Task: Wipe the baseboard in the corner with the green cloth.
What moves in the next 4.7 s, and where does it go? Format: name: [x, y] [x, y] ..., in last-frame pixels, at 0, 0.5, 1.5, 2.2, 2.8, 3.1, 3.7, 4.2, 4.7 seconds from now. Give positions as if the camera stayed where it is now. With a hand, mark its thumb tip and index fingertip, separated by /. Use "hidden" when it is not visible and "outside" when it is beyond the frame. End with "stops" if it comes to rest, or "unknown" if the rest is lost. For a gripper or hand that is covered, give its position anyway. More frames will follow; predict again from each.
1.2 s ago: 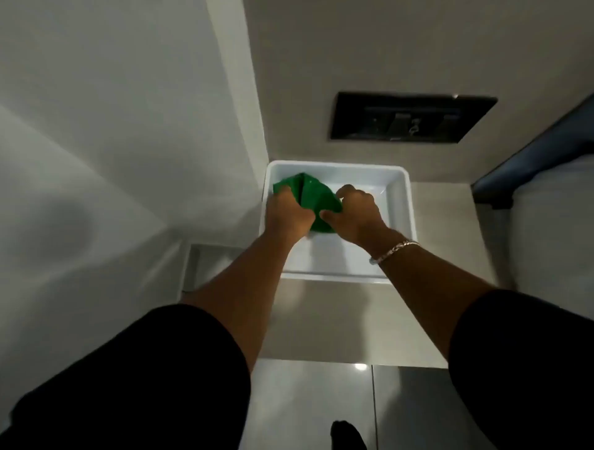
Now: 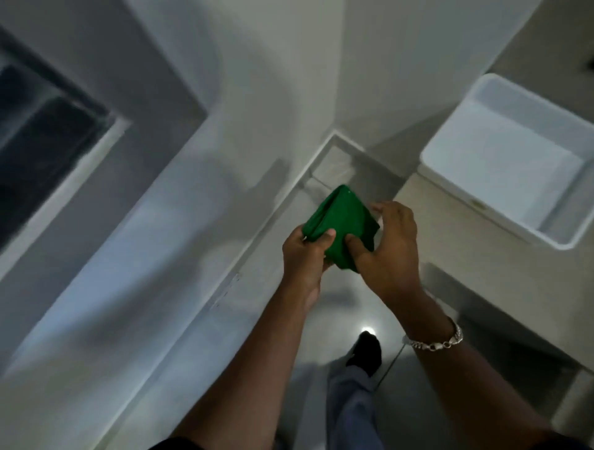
green cloth: [343, 225] [240, 314] [240, 286] [217, 315] [207, 327] [240, 284] [239, 282] [196, 327] [273, 305]
left hand: [333, 236]/[330, 225] [230, 317]/[229, 312] [217, 351]/[198, 335] [215, 356]/[198, 338] [209, 359]/[191, 344] [211, 360]/[190, 345] [211, 361]/[190, 345] [198, 355]/[192, 344] [267, 299]/[275, 277]
right hand: [349, 237]/[365, 207] [242, 301]/[245, 298] [223, 292]/[243, 277] [203, 327]/[214, 305] [194, 341]/[204, 317] [230, 287]/[241, 270] [231, 286]/[239, 271] [194, 330]/[197, 316] [262, 329]/[288, 271]

